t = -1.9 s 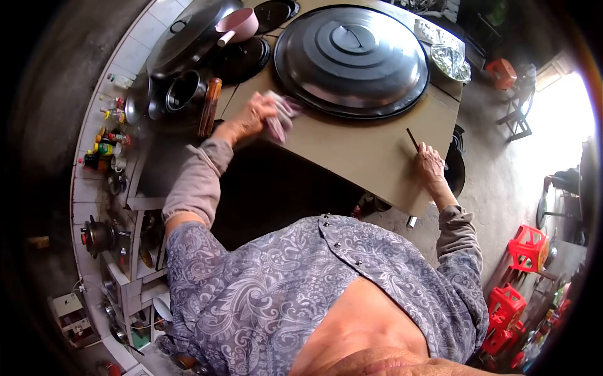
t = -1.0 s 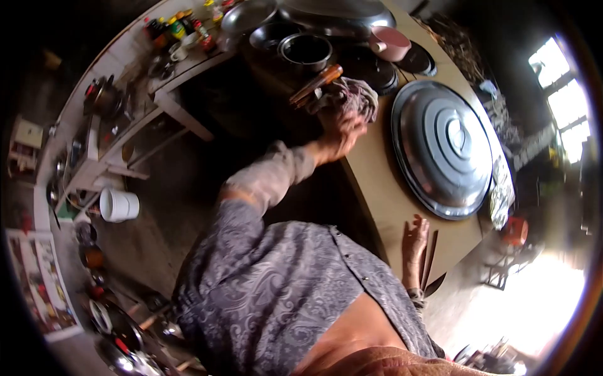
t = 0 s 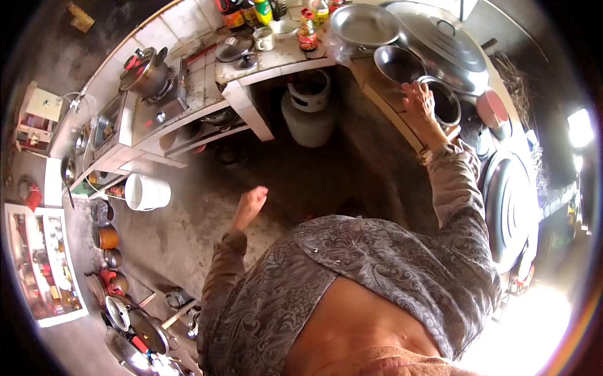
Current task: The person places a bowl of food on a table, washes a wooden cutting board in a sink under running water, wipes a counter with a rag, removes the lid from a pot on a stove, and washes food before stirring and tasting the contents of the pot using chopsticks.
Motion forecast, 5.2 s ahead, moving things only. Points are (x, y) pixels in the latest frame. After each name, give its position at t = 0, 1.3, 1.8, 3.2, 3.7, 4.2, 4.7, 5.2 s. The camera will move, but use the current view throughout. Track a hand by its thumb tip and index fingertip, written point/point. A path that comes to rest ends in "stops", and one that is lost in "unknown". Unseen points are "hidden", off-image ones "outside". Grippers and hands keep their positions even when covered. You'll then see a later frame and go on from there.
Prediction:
small steel pot with bail handle: (441, 103) (437, 96) (440, 90) (220, 32) (230, 35) (235, 37) stops
small steel lid with knob: (234, 48) (234, 48) (234, 46) (167, 121) (188, 64) (227, 31) (239, 32) (239, 32)
left hand: (266, 195)/(266, 191) (225, 43)/(221, 38) (232, 40)/(231, 36) (157, 114)/(155, 110) (177, 57)/(176, 48) (222, 20)/(221, 18) (211, 28)/(207, 20) (140, 126)/(141, 122)
right hand: (405, 96)/(406, 89) (455, 94)/(456, 87) (452, 71)/(456, 64) (213, 27)/(215, 23) (216, 22)/(215, 19) outside (229, 22)/(228, 21) (124, 66)/(114, 61)

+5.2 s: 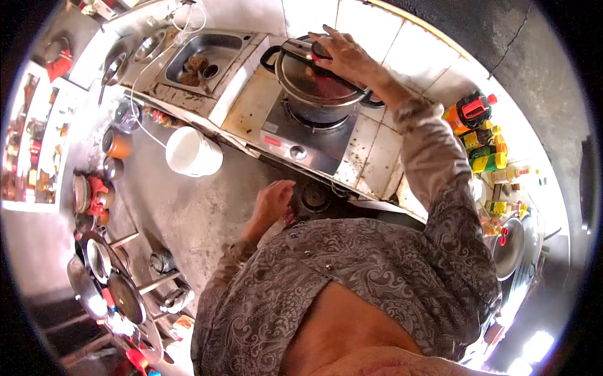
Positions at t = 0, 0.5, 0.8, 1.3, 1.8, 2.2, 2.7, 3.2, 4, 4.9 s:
pressure cooker lid with red knob: (321, 71) (321, 68) (322, 70) (321, 68) (396, 80) (432, 219) (429, 195) (255, 45) (283, 272) (334, 279)
left hand: (291, 191)/(293, 183) (238, 189)/(240, 182) (240, 190)/(241, 183) (224, 143)/(226, 139) (199, 88)/(202, 90) (222, 22)/(226, 17) (221, 72)/(224, 67) (220, 84)/(217, 84) (212, 125)/(225, 119) (336, 289)/(358, 288)
right hand: (323, 61)/(315, 35) (301, 53)/(322, 35) (303, 59)/(307, 39) (310, 56)/(312, 36) (402, 57)/(409, 35) (447, 221)/(463, 195) (440, 195)/(462, 171) (244, 31)/(246, 4) (264, 292)/(283, 285) (332, 285)/(355, 292)

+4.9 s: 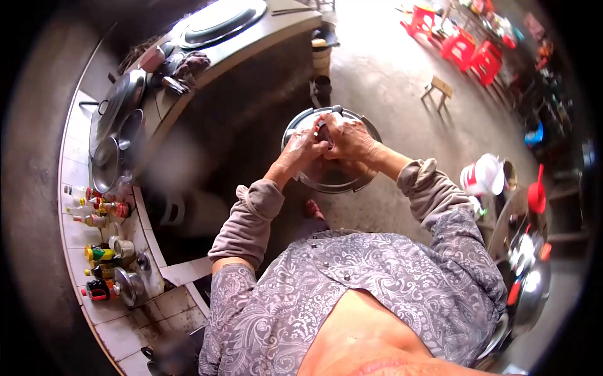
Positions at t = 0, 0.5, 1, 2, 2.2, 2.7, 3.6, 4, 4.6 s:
pinkish-grey rag: (192, 66) (192, 66) (192, 66) (206, 103) (217, 102) (217, 102) (217, 102) (217, 102) hidden
pair of long wooden chopsticks: (292, 10) (292, 10) (292, 10) (292, 10) (292, 10) (292, 10) (381, 130) (316, 356) outside
pressure cooker lid with red knob: (331, 150) (256, 121) (248, 92) (255, 87) (251, 89) (269, 84) (269, 84) (269, 84) hidden
wooden-handled knife: (174, 86) (174, 86) (186, 119) (170, 135) (175, 126) (193, 140) (193, 140) (193, 140) hidden
left hand: (326, 142)/(320, 115) (245, 123)/(247, 98) (204, 117)/(198, 111) (197, 115)/(202, 111) (194, 113)/(198, 103) (218, 121)/(215, 107) (348, 283)/(338, 282) (353, 360)/(347, 362) outside
right hand: (326, 150)/(323, 117) (243, 123)/(233, 84) (243, 94)/(227, 72) (247, 93)/(233, 75) (245, 94)/(233, 77) (303, 55)/(300, 39) (349, 105)/(352, 103) (277, 301)/(276, 300) outside

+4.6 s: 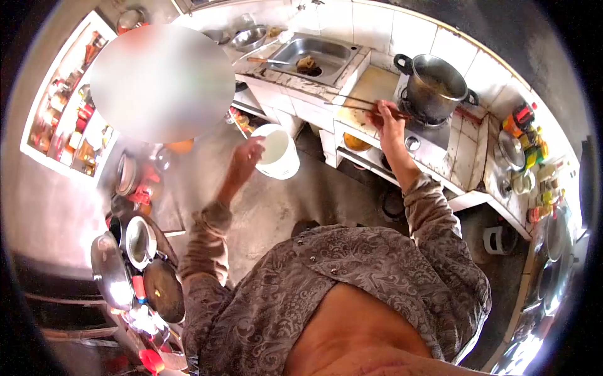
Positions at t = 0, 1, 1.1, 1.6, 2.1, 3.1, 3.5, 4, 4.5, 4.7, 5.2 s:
pair of long wooden chopsticks: (369, 106) (308, 7) (306, 5) (300, 4) (301, 11) (310, 9) (310, 23) (306, 20) (304, 19) (306, 19) (311, 13)
yellow scrubbing sponge: (306, 64) (306, 64) (306, 64) (306, 63) (307, 62) (301, 57) (320, 50) (323, 44) (312, 39) (311, 44) (306, 38)
left hand: (260, 149)/(263, 137) outside outside (305, 22)/(309, 25) (303, 55)/(306, 51) (303, 54)/(301, 53) (314, 49)/(315, 43) (317, 46)/(317, 39) (310, 35)/(317, 38) (310, 40)/(314, 40) (307, 39)/(309, 39)
right hand: (384, 103)/(381, 104) (331, 19)/(328, 21) (328, 17)/(325, 18) (322, 17)/(320, 19) (326, 28)/(324, 31) (333, 22)/(331, 25) (334, 36)/(330, 39) (328, 33)/(327, 38) (330, 34)/(327, 37) (332, 33)/(327, 37) (338, 23)/(333, 28)

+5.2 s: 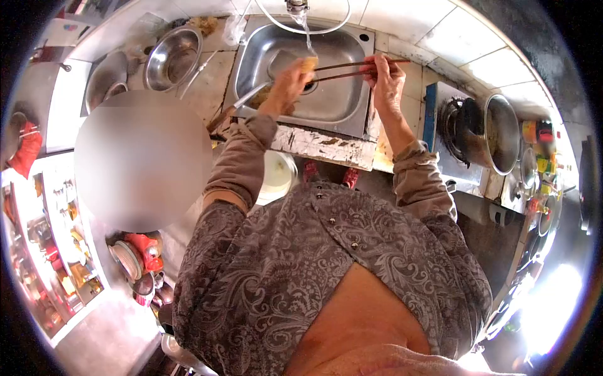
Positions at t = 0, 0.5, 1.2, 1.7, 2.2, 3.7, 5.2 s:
pair of long wooden chopsticks: (356, 69) (358, 67) (366, 64) (320, 59) hidden (528, 144) (499, 120)
yellow scrubbing sponge: (305, 67) (281, 75) (288, 63) (267, 65) (276, 63) stops
left hand: (310, 71)/(308, 63) (278, 67)/(287, 63) (300, 69)/(302, 75) (276, 70)/(274, 73) (244, 19)/(230, 8) (354, 86)/(346, 76) (360, 113)/(360, 108)
right hand: (382, 55)/(370, 60) (350, 55)/(339, 61) (334, 57)/(327, 62) (308, 57)/(302, 62) (306, 57)/(305, 58) (530, 138)/(527, 136) (506, 112)/(502, 118)

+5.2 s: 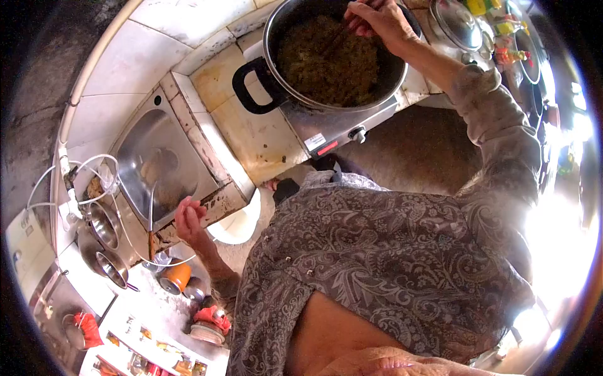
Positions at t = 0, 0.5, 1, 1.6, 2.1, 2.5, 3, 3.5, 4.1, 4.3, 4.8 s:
pair of long wooden chopsticks: (351, 23) (380, 20) (412, 27) (416, 54) (418, 59) (421, 57) (466, 186) (478, 208) (384, 21) (383, 28) (400, 4)
left hand: (187, 208)/(187, 198) (187, 197)/(189, 187) (190, 186)/(190, 175) (350, 57)/(371, 29) (349, 26)/(356, 18) (139, 151)/(137, 141) (159, 215)/(150, 211) (153, 207)/(146, 202) (164, 222)/(155, 216) (167, 220)/(158, 214) (172, 203)/(169, 195)
right hand: (351, 1)/(353, 14) outside/(385, 5) (432, 13)/(421, 19) (454, 55)/(441, 53) (455, 59)/(443, 57) (462, 55)/(450, 55) (512, 94)/(498, 109) (501, 87)/(484, 123) (385, 17)/(385, 15) (377, 22)/(372, 21) outside

